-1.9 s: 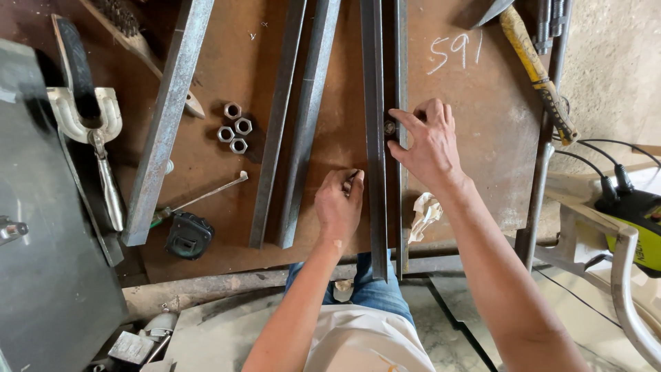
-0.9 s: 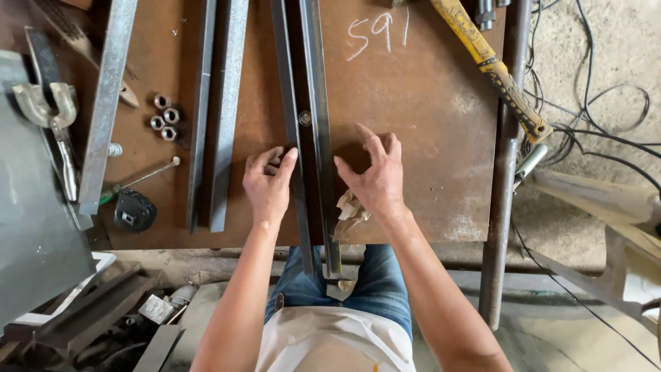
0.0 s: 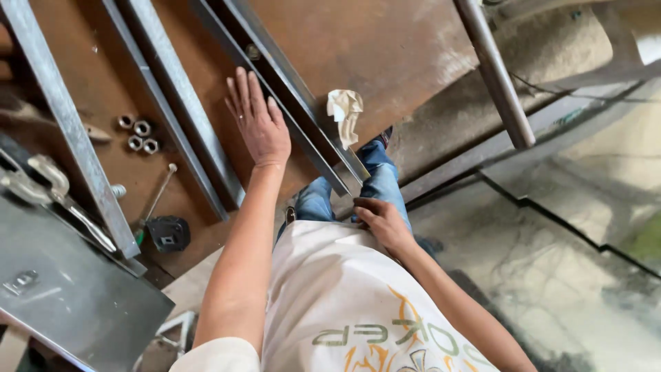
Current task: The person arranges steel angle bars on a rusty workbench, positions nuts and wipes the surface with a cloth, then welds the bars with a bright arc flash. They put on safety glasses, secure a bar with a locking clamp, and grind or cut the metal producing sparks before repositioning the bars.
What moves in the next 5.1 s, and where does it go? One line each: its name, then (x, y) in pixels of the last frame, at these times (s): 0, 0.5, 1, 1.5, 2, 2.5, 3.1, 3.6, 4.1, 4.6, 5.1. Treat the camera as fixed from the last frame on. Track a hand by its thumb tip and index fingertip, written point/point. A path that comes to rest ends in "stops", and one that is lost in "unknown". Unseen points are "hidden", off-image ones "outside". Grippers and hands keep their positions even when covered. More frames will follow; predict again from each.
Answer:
right hand: (356, 208)/(352, 201) (351, 209)/(344, 198) (347, 206)/(338, 200) (348, 203)/(343, 192) (347, 205)/(340, 200) (348, 207)/(344, 193) (348, 203)/(340, 197) (348, 204)/(341, 198) (347, 102)/(336, 84) (283, 55)/(258, 41) (286, 60)/(262, 49)

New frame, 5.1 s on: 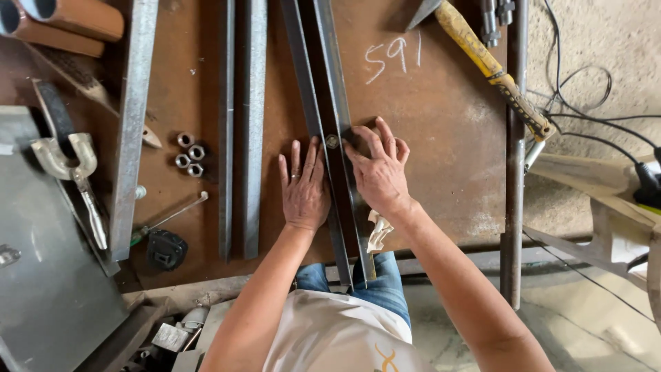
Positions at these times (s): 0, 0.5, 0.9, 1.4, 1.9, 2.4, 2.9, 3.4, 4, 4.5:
left hand: (323, 175)/(321, 145) (326, 175)/(320, 146) (323, 175)/(320, 146) (324, 174)/(316, 148) (324, 174)/(315, 148) (327, 172)/(319, 149) (314, 216)/(303, 195) (326, 249)/(311, 230) (314, 234)/(296, 220) (316, 233)/(300, 222)
right hand: (359, 165)/(344, 148) (357, 167)/(344, 146) (358, 170)/(345, 144) (394, 177)/(400, 156) (450, 228)/(453, 215) (461, 279)/(463, 273) (530, 288)/(530, 288) (528, 251)/(532, 247) outside outside

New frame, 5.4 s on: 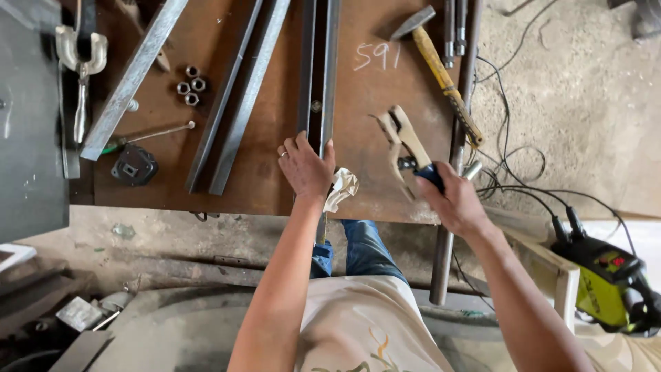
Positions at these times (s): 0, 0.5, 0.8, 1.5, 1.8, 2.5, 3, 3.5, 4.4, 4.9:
welding electrode holder with blue handle: (415, 155) (369, 115) (367, 108) (368, 100) (362, 104) (371, 94) (373, 96) (387, 91) (471, 222) (431, 176)
left hand: (329, 144)/(303, 134) (326, 133)/(304, 130) (326, 134)/(303, 129) (325, 133)/(303, 128) (326, 133)/(303, 127) (326, 133)/(303, 127) (326, 132)/(303, 127) (326, 133)/(302, 127) (300, 157)/(279, 151) (286, 237)/(272, 243)
right hand: (420, 182)/(426, 179) (374, 135)/(384, 147) (371, 126)/(381, 141) (370, 121)/(383, 134) (365, 124)/(382, 130) (374, 112)/(385, 126) (377, 114)/(385, 129) (390, 115)/(399, 130) (464, 247)/(483, 236) (413, 200)/(435, 187)

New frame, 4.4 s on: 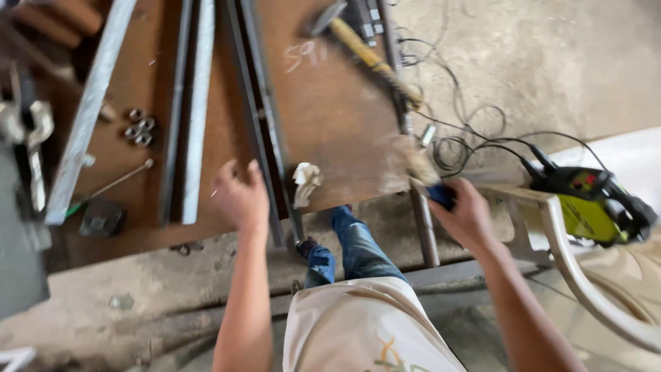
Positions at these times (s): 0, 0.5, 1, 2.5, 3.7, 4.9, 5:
welding electrode holder with blue handle: (426, 176) (360, 147) (376, 152) stops
left hand: (254, 164)/(232, 165) (269, 247)/(257, 257) (460, 206)/(450, 184) (558, 100)/(545, 101) unknown
right hand: (429, 201)/(443, 187) (373, 174)/(388, 156) (507, 226)/(498, 219) (615, 141)/(598, 146) outside outside outside

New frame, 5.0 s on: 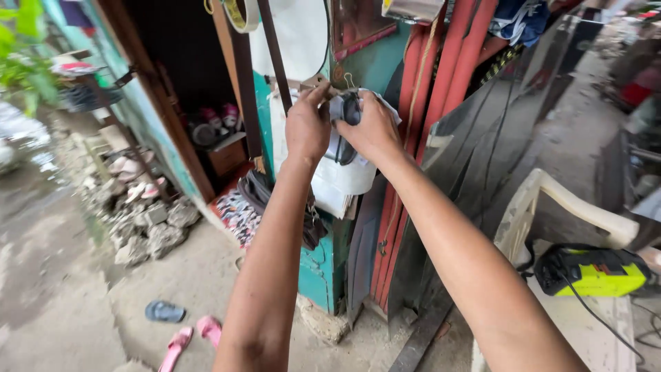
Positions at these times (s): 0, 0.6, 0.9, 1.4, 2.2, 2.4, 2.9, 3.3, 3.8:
dark safety glasses: (347, 122) (390, 70) (443, 78) outside outside outside outside outside outside
left hand: (326, 107)/(329, 88) (320, 103)/(321, 89) (356, 140)/(352, 147) outside outside outside outside outside outside
right hand: (338, 122)/(360, 94) (378, 59)/(390, 33) (436, 75)/(467, 41) outside outside outside outside outside outside

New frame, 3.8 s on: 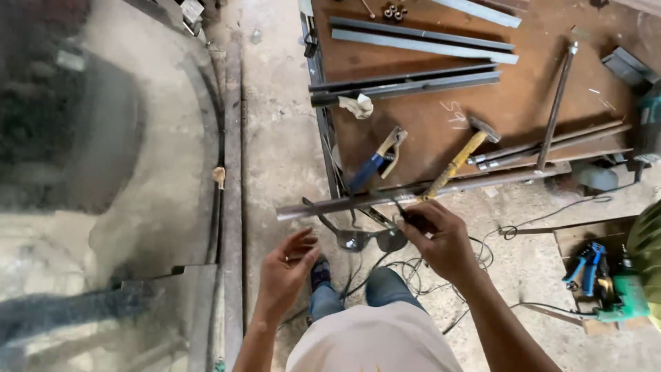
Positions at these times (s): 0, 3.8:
right hand: (405, 225)/(408, 215) (364, 76)/(369, 78)

